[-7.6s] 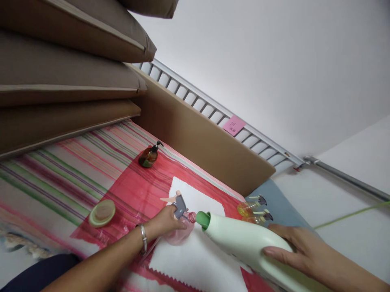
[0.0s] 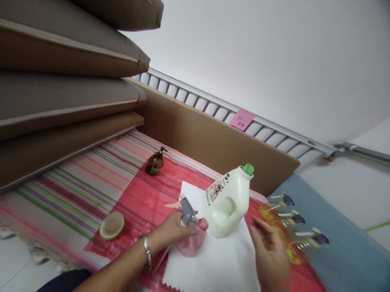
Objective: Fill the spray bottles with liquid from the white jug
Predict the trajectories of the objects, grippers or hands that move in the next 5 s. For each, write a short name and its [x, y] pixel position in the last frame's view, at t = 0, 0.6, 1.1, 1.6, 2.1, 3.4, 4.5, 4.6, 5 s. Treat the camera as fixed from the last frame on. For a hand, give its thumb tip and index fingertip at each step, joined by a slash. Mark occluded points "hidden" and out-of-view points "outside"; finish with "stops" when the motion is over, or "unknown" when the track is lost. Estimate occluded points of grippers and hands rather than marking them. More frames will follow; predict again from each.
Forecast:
pink spray bottle: [191, 238] [194, 236] [195, 234] [197, 235] [196, 235] [200, 231] [190, 245] [194, 243] [194, 242]
grey and pink spray head: [186, 210] [227, 231] [290, 214] [217, 215] [210, 213] [206, 215] stops
left hand: [199, 233]/[199, 217] [216, 282]/[215, 220] [197, 251]/[195, 213] [200, 251]/[200, 216] [199, 251]/[199, 217] [213, 236]/[209, 218] [215, 240]/[212, 223] [215, 234]/[209, 216] [212, 236]/[211, 213]
right hand: [252, 227]/[255, 220] [229, 229]/[226, 222] [289, 209]/[281, 204] [218, 214]/[216, 209] [210, 211]/[208, 209] [209, 213]/[205, 213] stops

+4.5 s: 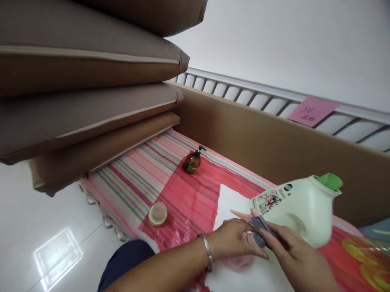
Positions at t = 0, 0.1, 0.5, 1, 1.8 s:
grey and pink spray head: [258, 228] [267, 227] [293, 226] [290, 225] [312, 236]
left hand: [277, 263]/[269, 240] [279, 256]/[266, 230] [271, 256]/[268, 228] [269, 258]/[274, 250] [264, 258]/[273, 238]

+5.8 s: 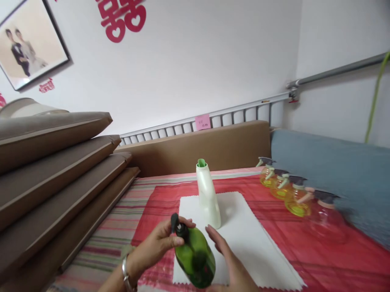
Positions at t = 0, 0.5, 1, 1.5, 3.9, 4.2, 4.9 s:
white jug with green spout: [208, 196] [208, 196] [208, 196] [208, 196] [253, 269] [256, 264] [254, 243]
dark green bottle: [196, 257] [187, 267] [188, 284] outside [186, 260] stops
black pump head: [177, 225] [183, 249] [177, 255] [146, 265] hidden hidden hidden
left hand: [185, 240]/[190, 226] [202, 271]/[194, 239] [192, 272]/[192, 241] [174, 253]/[179, 249] [198, 262]/[189, 236] [200, 264]/[191, 236] unknown

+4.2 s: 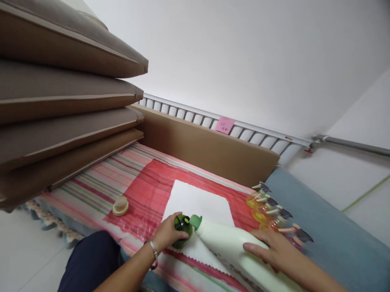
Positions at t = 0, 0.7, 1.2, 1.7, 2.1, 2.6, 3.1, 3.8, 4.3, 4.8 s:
white jug with green spout: [250, 258] [254, 244] [255, 242] [255, 239] [255, 238] [256, 237] [255, 235] [255, 233] [256, 232] [255, 230]
right hand: [243, 240]/[253, 254] [240, 230]/[246, 234] [238, 229]/[244, 232] [236, 227]/[244, 231] [235, 225]/[243, 229] [235, 225]/[244, 228] [234, 225]/[240, 226] [233, 224]/[242, 225] [234, 224]/[243, 224] [232, 221]/[242, 222]

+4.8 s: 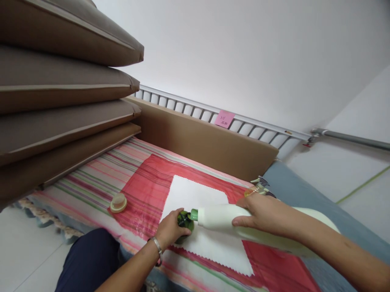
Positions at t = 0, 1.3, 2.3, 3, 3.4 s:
white jug with green spout: [259, 228] [257, 225] [230, 207] [216, 197] [217, 197]
dark green bottle: [184, 225] [184, 226] [181, 226] [184, 225] [195, 227]
left hand: [189, 233]/[183, 208] [189, 233]/[183, 209] [185, 230]/[180, 208] [188, 228]/[181, 204] [194, 197]/[187, 190]
right hand: [234, 219]/[244, 219] [233, 218]/[242, 216] [238, 205]/[238, 210] [213, 207]/[213, 207] [226, 224]/[225, 217]

